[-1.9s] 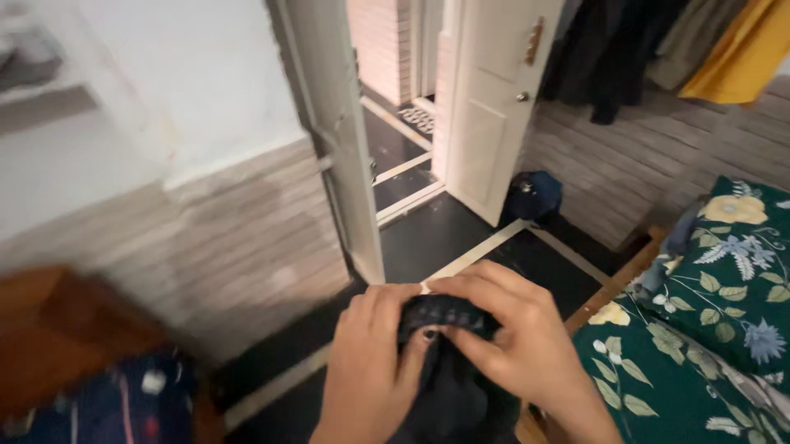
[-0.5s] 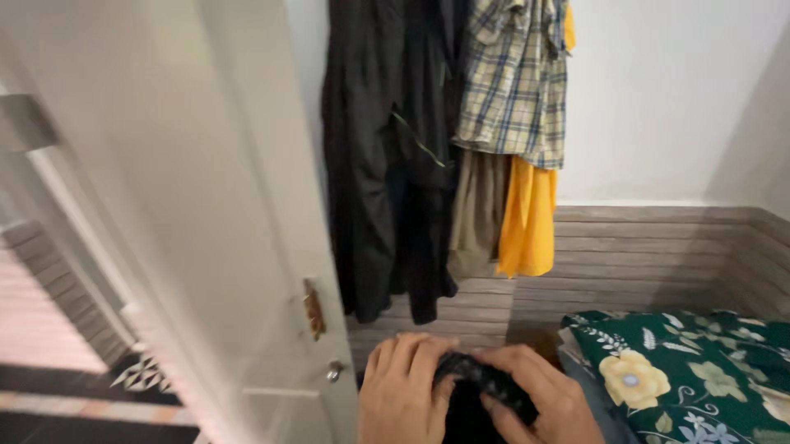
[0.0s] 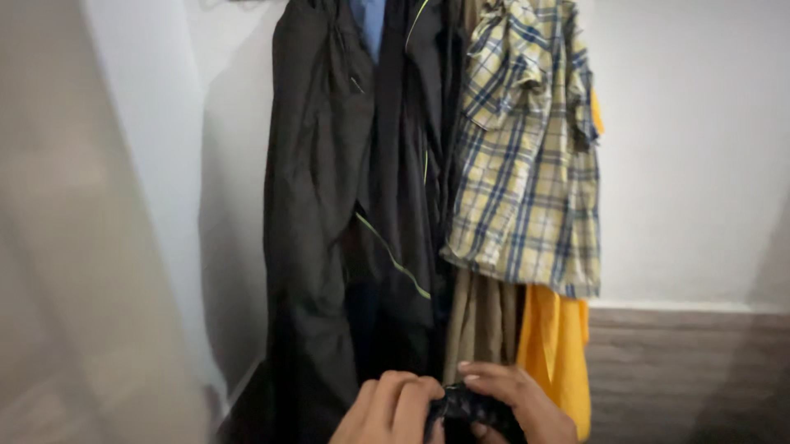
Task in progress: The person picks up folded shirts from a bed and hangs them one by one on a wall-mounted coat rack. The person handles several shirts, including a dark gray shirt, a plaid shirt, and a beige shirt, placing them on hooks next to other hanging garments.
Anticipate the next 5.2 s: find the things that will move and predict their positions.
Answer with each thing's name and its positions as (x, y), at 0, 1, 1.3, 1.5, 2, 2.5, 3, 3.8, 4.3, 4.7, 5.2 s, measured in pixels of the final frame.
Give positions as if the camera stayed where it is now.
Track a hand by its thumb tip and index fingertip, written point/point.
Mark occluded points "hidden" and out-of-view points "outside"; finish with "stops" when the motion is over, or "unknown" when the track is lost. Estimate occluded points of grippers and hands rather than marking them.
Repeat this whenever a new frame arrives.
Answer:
dark navy-black trousers: (467, 413) (324, 95) (337, 92) (329, 87) (328, 97) (318, 122) (342, 143) (342, 143) hidden hidden hidden
left hand: (432, 418)/(428, 396) outside outside outside outside outside (335, 60)/(309, 20) (467, 285)/(468, 231) outside/(623, 434) outside unknown
right hand: (476, 419)/(474, 385) outside outside outside outside (334, 25)/outside (349, 95)/(363, 48) (475, 276)/(484, 233) outside outside unknown

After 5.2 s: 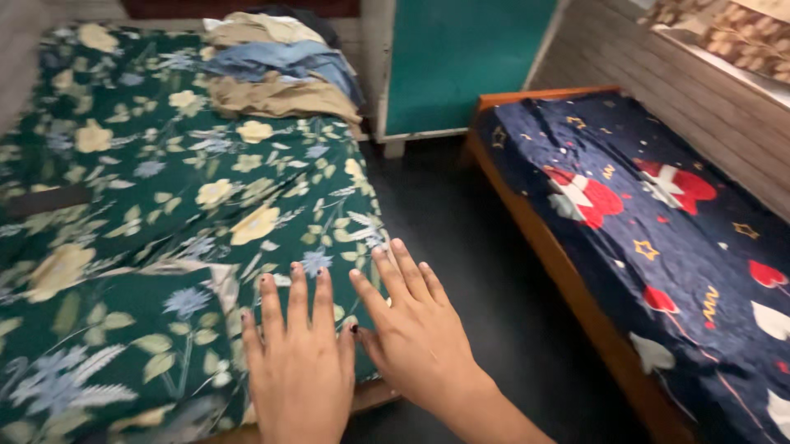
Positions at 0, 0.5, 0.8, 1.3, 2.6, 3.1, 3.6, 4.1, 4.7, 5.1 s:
beige button-up shirt: (284, 99) (284, 99) (284, 99) (284, 99) (284, 99) (284, 99) (284, 99) (273, 108) (278, 128) (276, 115)
left hand: (347, 328)/(321, 265) (421, 234)/(407, 184) (447, 178)/(435, 137) (453, 100)/(437, 65) (322, 17)/(302, 3) (287, 46)/(262, 38) (253, 80)/(223, 76) (237, 96)/(212, 93) (230, 110)/(208, 110) (235, 100)/(213, 97)
right hand: (358, 331)/(355, 272) (438, 218)/(437, 182) (457, 161)/(453, 135) (458, 88)/(448, 67) (322, 11)/(307, 1) (283, 36)/(263, 30) (245, 53)/(229, 47) (228, 94)/(212, 94) (222, 119)/(213, 122) (227, 105)/(223, 112)

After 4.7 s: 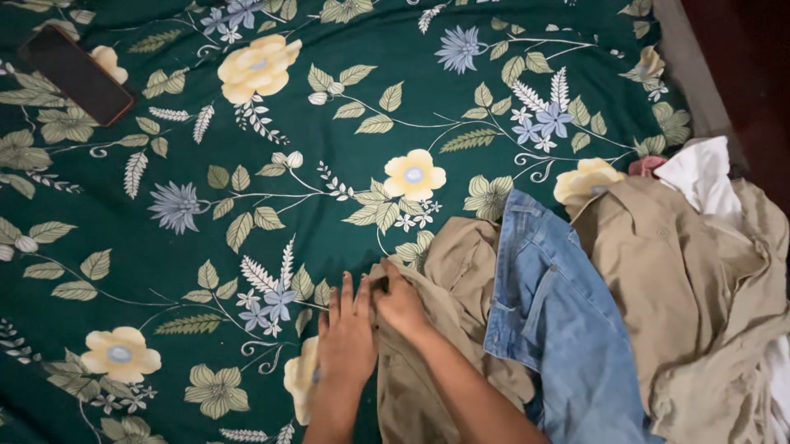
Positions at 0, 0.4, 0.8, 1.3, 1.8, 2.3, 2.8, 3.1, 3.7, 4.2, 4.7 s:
beige button-up shirt: (420, 376) (422, 395) outside outside outside outside hidden hidden hidden hidden hidden
left hand: (370, 325)/(362, 276) (379, 350)/(372, 301) outside/(414, 393) outside outside unknown
right hand: (377, 289)/(385, 258) (387, 313)/(379, 300) (420, 403)/(408, 385) outside outside unknown

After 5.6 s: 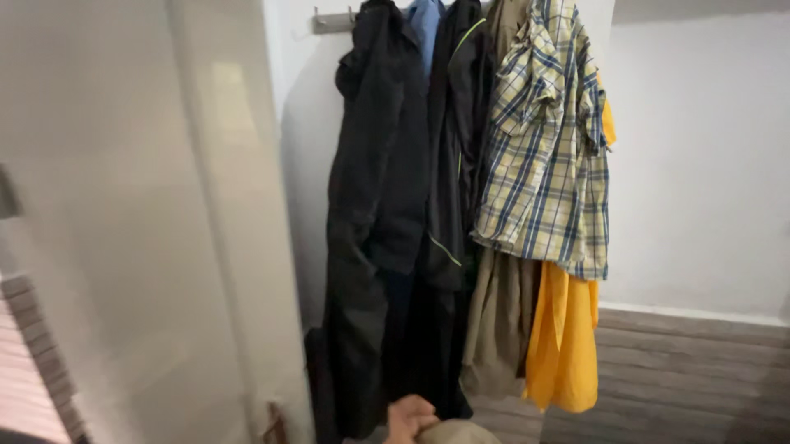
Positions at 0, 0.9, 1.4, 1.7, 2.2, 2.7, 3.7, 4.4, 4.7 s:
dark navy-black trousers: (373, 185) (373, 185) (373, 185) (373, 185) (373, 185) (373, 185) (373, 185) (364, 143) (349, 150)
beige button-up shirt: (454, 433) (340, 212) (319, 146) (354, 137) (380, 120) (345, 110) (315, 139) (302, 83) (302, 83)
left hand: (430, 409)/(432, 392) (295, 101)/(287, 98) (290, 43)/outside (325, 5)/outside outside outside (349, 179)/(324, 154) (356, 155)/(338, 135) (317, 113)/(284, 88)
right hand: (485, 434)/(481, 419) (344, 128)/(327, 110) (313, 17)/(311, 6) unknown

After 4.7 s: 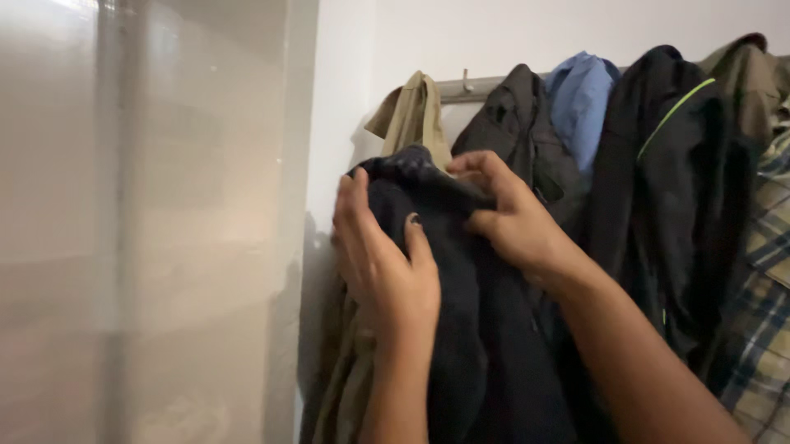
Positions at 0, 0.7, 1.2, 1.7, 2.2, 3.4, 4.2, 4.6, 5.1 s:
dark navy-black trousers: (475, 314) (433, 249) (465, 199) (460, 211) (441, 238) (426, 233) stops
beige button-up shirt: (352, 321) (352, 321) (352, 321) (352, 321) (352, 321) (352, 321) (372, 261) (351, 278) (366, 263)
left hand: (408, 219)/(359, 173) (381, 97)/(362, 89) (446, 59)/(451, 41) (444, 101)/(443, 92) (409, 245)/(410, 216) (414, 301)/(363, 248) (375, 304)/(326, 264) (313, 293)/(276, 265) (361, 324)/(358, 311)
right hand: (464, 224)/(445, 164) (419, 126)/(398, 81) (479, 51)/(465, 40) (457, 89)/(463, 91) (448, 100)/(463, 100) (437, 254)/(467, 200) (422, 307)/(456, 244) (422, 314)/(455, 251) (394, 333)/(442, 271)

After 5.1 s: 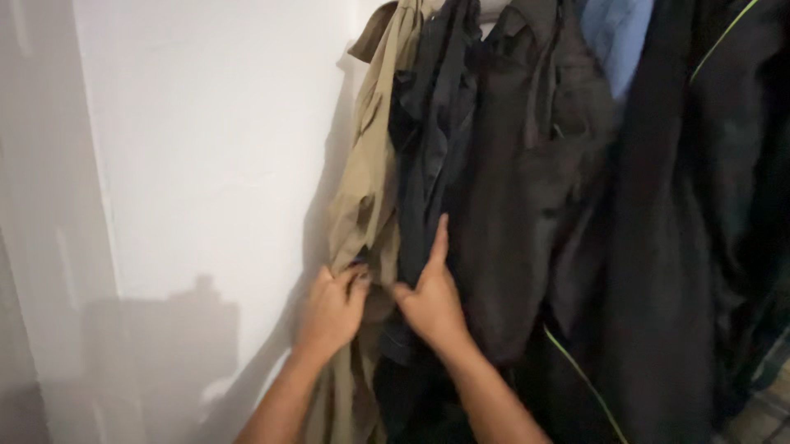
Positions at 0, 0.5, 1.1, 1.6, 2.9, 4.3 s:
beige button-up shirt: (367, 216) (351, 168) stops
left hand: (363, 281)/(359, 268) (376, 328)/(359, 290) (387, 300)/(375, 241) (389, 291)/(397, 238) (468, 134)/(465, 112) (461, 231)/(435, 151)
right hand: (399, 289)/(449, 222) (379, 322)/(394, 284) (350, 332)/(369, 287) (484, 177)/(574, 117) (551, 111)/(598, 63) (616, 190)/(624, 108)

